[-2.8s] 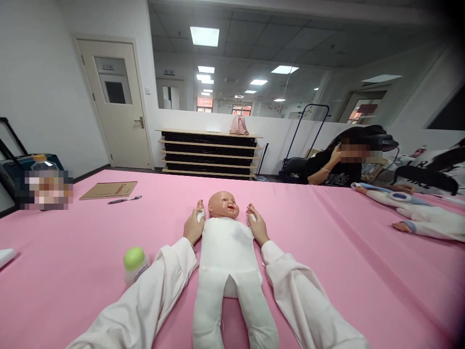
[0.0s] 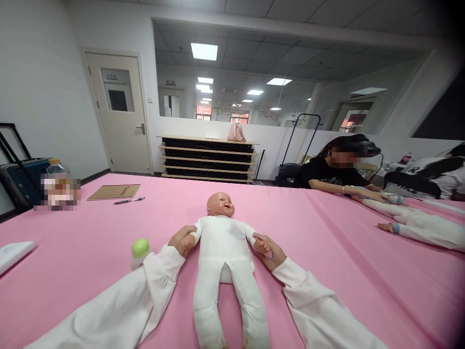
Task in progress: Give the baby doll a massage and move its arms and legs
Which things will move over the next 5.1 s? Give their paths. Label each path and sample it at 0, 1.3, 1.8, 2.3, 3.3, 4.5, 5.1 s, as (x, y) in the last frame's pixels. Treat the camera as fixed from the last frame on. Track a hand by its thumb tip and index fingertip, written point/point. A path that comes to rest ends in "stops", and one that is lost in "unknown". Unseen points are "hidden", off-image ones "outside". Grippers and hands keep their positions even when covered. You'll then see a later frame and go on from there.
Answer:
left hand: (194, 237)/(195, 229) (201, 211)/(203, 204) (196, 222)/(186, 206) (200, 236)/(203, 228) (202, 211)/(201, 199) stops
right hand: (256, 242)/(256, 235) (244, 211)/(243, 205) (253, 228)/(264, 214) unknown

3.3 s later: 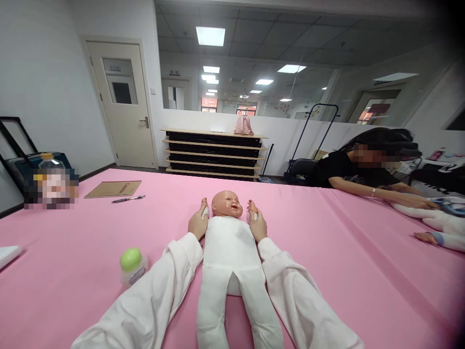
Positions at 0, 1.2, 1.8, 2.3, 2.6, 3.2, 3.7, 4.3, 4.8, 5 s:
left hand: (207, 214)/(205, 200) (206, 214)/(206, 202) (207, 214)/(205, 203) (203, 223)/(189, 205) (199, 249)/(201, 235) (207, 219)/(202, 214) (206, 214)/(205, 210) (203, 224)/(193, 208) (200, 251)/(205, 233) (202, 239)/(198, 219)
right hand: (250, 211)/(250, 207) (254, 212)/(253, 209) (254, 211)/(253, 209) (258, 229)/(266, 214) unknown

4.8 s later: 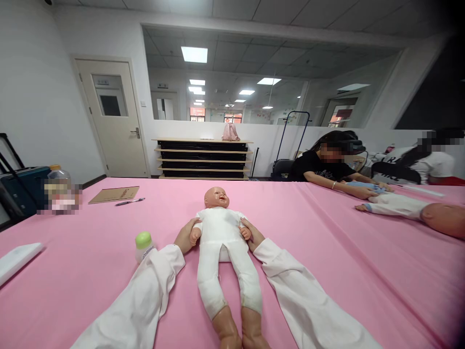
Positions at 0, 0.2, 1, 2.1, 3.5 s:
left hand: (198, 234)/(200, 220) (199, 226)/(194, 210) (201, 207)/(200, 206) (199, 221)/(197, 212) (193, 228)/(196, 216)
right hand: (241, 218)/(238, 225) (241, 218)/(239, 214) (241, 205)/(243, 199) (242, 224)/(246, 208) (238, 218)/(239, 214)

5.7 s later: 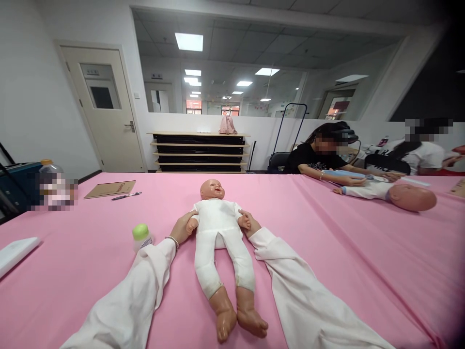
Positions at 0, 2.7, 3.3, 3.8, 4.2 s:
left hand: (194, 223)/(199, 213) (194, 201)/(181, 191) (203, 206)/(210, 195) (187, 201)/(173, 198) (202, 203)/(201, 190)

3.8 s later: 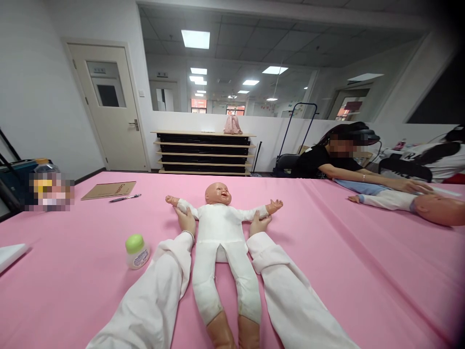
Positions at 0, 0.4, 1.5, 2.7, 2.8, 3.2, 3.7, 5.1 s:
left hand: (187, 207)/(173, 204) (204, 210)/(203, 196) (198, 208)/(189, 195) unknown
right hand: (259, 210)/(267, 210) (235, 217)/(229, 206) (241, 213)/(244, 200) (251, 210)/(262, 203) (242, 213)/(247, 199) (236, 217)/(226, 209) (256, 209)/(264, 205) (257, 210)/(268, 207)

